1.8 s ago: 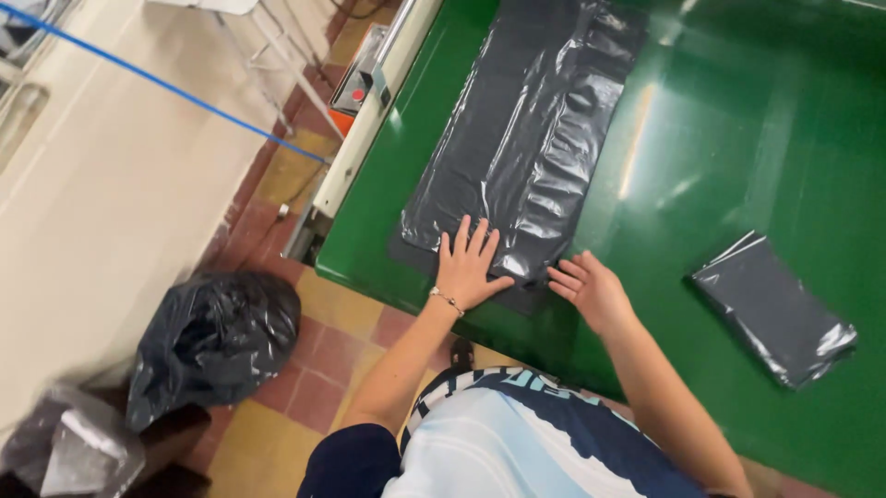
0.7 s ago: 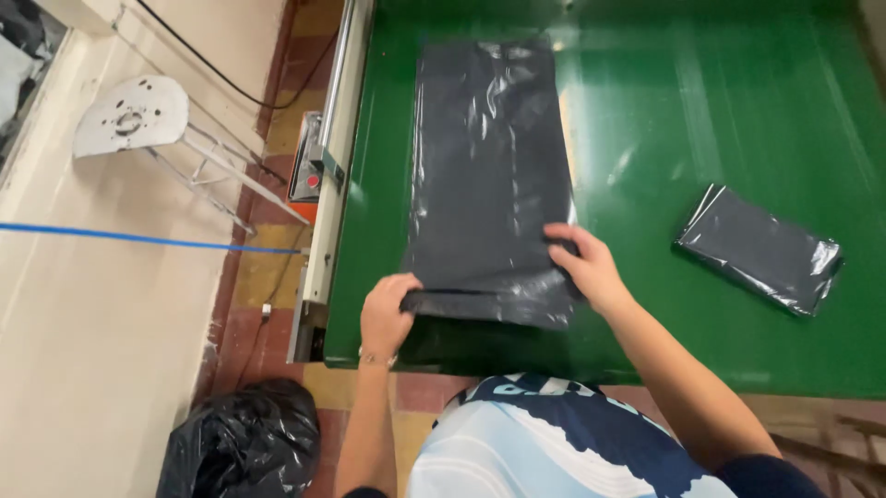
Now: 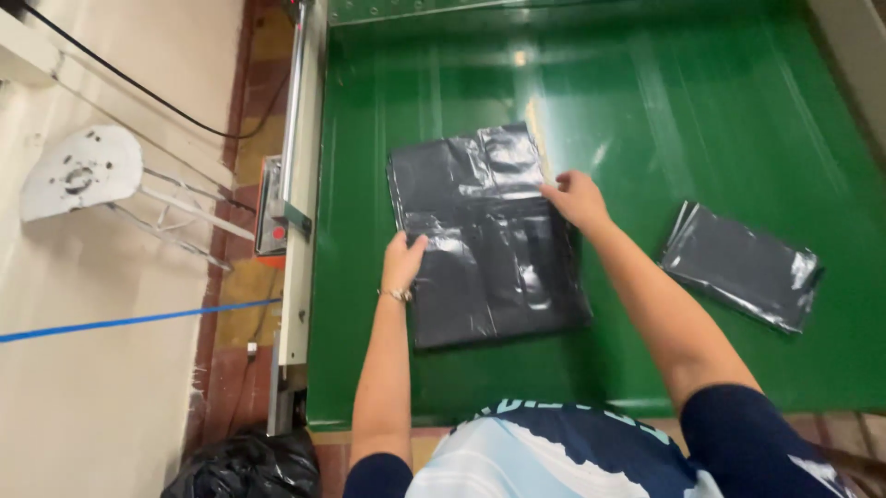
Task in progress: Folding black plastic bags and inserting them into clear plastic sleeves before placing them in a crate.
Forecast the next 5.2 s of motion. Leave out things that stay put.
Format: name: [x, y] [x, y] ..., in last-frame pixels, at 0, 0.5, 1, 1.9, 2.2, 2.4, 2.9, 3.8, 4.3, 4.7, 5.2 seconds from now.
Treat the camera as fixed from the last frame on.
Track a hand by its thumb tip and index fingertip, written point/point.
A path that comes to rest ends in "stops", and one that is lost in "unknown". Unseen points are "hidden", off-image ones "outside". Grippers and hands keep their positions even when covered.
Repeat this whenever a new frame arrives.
black plastic bag: [487, 238] [488, 236] [487, 270] [501, 282] [492, 288] [491, 287] [507, 286] [506, 289] [506, 299] [533, 304] [544, 308]
left hand: [423, 237]/[417, 237] [416, 248]/[410, 248] [395, 252]/[399, 260] [506, 268]/[491, 236] [487, 332]/[458, 281] [465, 364]/[458, 336] [471, 348]/[466, 350] [470, 364]/[463, 368] [478, 383]/[466, 382] [471, 267]/[485, 286] [500, 268]/[485, 256]
right hand: [539, 187]/[560, 180] [513, 165]/[531, 160] [543, 253]/[543, 245] [473, 251]/[475, 226] [514, 267]/[525, 230] [514, 297]/[517, 257] [496, 357]/[486, 327] [489, 369]/[481, 329] [489, 382]/[476, 345] [567, 340]/[553, 340] [583, 338]/[584, 336]

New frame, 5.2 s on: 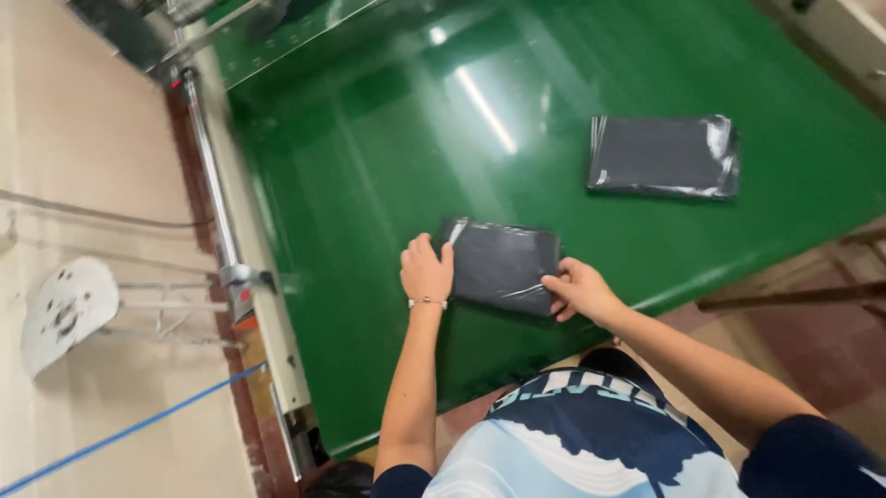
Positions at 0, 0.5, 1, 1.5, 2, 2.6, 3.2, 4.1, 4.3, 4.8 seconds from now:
black plastic bag: [501, 266] [567, 244] [680, 225] [772, 195] [701, 157] [669, 147] [684, 200] stops
folded black plastic bag: [662, 156] [662, 156] [662, 156] [632, 164] hidden hidden hidden hidden hidden hidden
left hand: [448, 246]/[431, 241] [528, 221]/[512, 209] [651, 178]/[634, 170] [617, 136]/[592, 112] [562, 114]/[573, 136] [648, 116]/[621, 109] [737, 256]/[738, 248] outside outside outside
right hand: [545, 278]/[549, 276] [634, 228]/[639, 205] [744, 218]/[744, 194] [818, 192]/[813, 170] [740, 139]/[708, 136] [726, 102]/[735, 126] [743, 178]/[755, 148] outside outside outside

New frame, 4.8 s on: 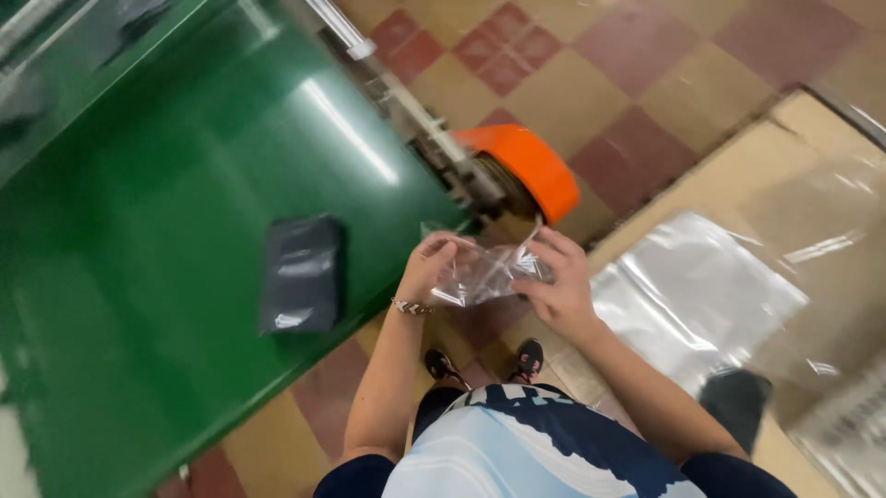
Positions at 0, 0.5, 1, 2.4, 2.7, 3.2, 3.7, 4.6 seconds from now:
black plastic bag: [302, 274] [302, 274] [302, 274] [299, 278] [323, 286] [281, 355] [242, 380] [221, 365]
clear plastic sleeve: [482, 270] [262, 319] [118, 392] [162, 305] [169, 303] [177, 302] [180, 308] [145, 312]
left hand: [459, 240]/[460, 237] [226, 321]/[219, 312] [95, 393]/[91, 386] [289, 253]/[279, 222] [226, 328]/[218, 318] [223, 329]/[223, 333] [233, 320]/[237, 311] [214, 340]/[208, 334]
right hand: [527, 294]/[510, 282] [269, 303]/[273, 299] [120, 347]/[111, 342] [324, 282]/[332, 253] [340, 281]/[342, 272] [298, 347]/[304, 345] [246, 377]/[247, 358] [248, 343]/[256, 313]

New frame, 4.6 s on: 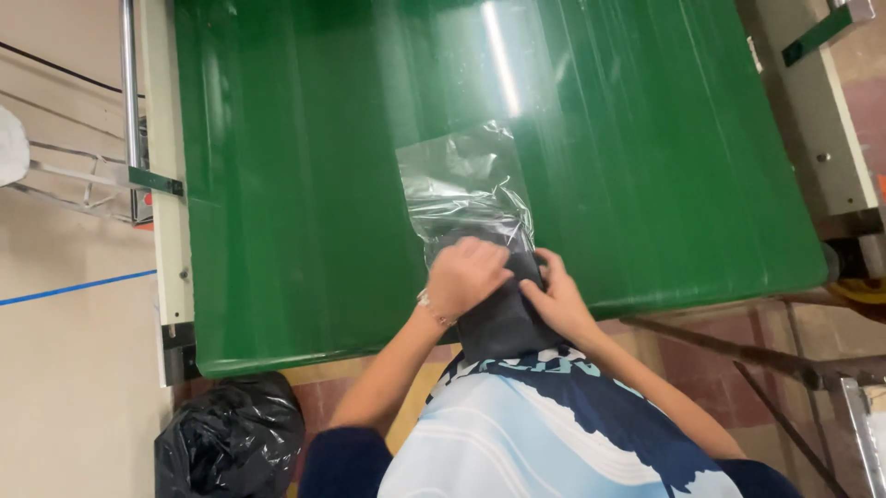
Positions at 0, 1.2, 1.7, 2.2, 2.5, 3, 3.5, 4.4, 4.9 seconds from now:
black plastic bag: [494, 293] [525, 241] [735, 438] outside outside outside outside hidden hidden
clear plastic sleeve: [467, 201] [518, 245] [710, 406] outside outside outside outside hidden hidden
left hand: [504, 265]/[500, 255] [443, 249]/[430, 245] [652, 396]/[624, 394] outside outside outside outside outside outside
right hand: [524, 282]/[534, 250] [633, 215]/[636, 226] [748, 476]/[768, 425] outside outside unknown

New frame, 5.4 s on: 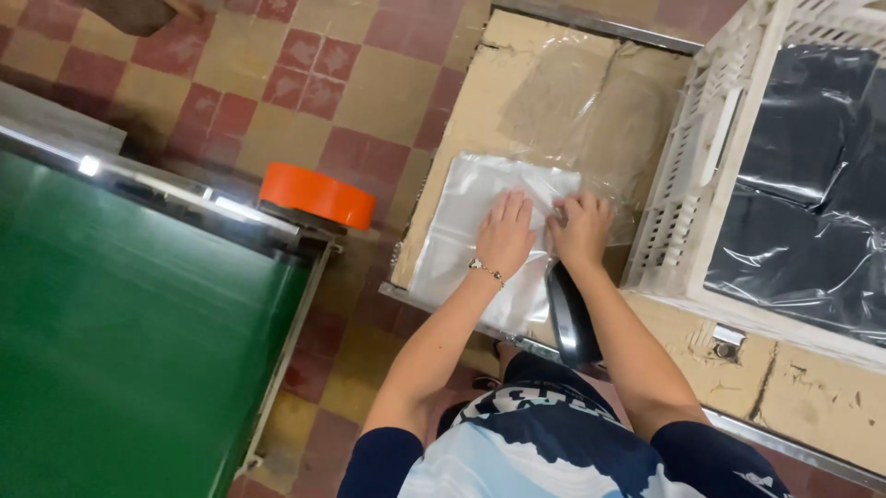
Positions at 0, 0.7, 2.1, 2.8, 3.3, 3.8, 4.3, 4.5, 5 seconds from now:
left hand: [533, 237]/[529, 202] [519, 210]/[520, 206] [513, 209]/[511, 212] [520, 211]/[518, 209] [526, 218]/[519, 211] [524, 215]/[523, 215] [527, 218]/[518, 210] [533, 222]/[518, 211] [521, 214]/[522, 209]
right hand: [550, 222]/[557, 207] [548, 208]/[549, 209] [532, 209]/[532, 218] [536, 210]/[536, 219] [535, 208]/[535, 218] [534, 208]/[536, 221] [532, 209]/[536, 216] [531, 210]/[535, 218] [526, 215]/[534, 219]

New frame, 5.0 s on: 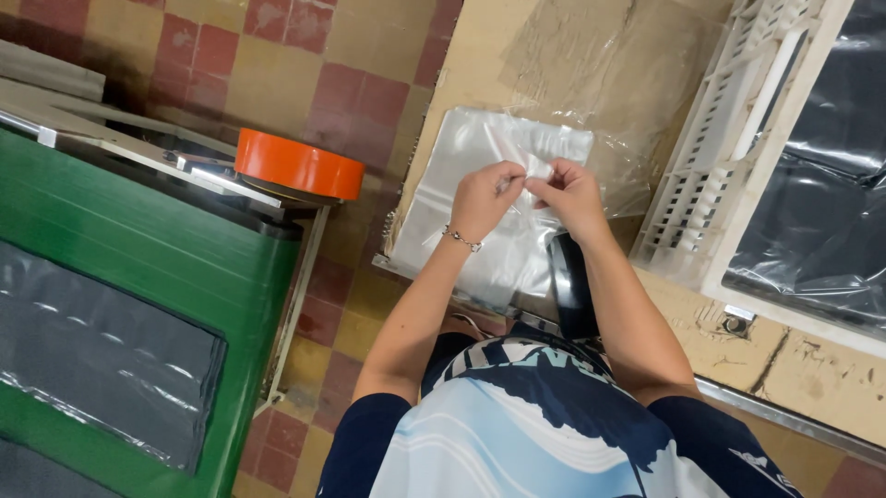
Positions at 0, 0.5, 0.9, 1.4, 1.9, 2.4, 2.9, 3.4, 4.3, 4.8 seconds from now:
black plastic bag: [94, 354] [94, 354] [94, 354] [94, 354] [94, 354] [94, 354] [94, 354] [94, 354] [56, 408] [54, 409]
left hand: [524, 181]/[525, 175] [528, 180]/[524, 176] [527, 180]/[525, 176] [526, 177]/[528, 175] [531, 188]/[524, 173] [525, 181]/[524, 177] [512, 164]/[507, 152] [574, 151]/[557, 106] [205, 450]/[174, 446] [199, 454]/[170, 449]
right hand: [531, 179]/[540, 184] [529, 181]/[535, 181] [534, 172]/[542, 182] [536, 173]/[541, 183] [534, 173]/[538, 185] [538, 174]/[540, 187] [569, 163]/[575, 159] [507, 229]/[509, 210] [156, 352]/[195, 320] [183, 357]/[193, 322]

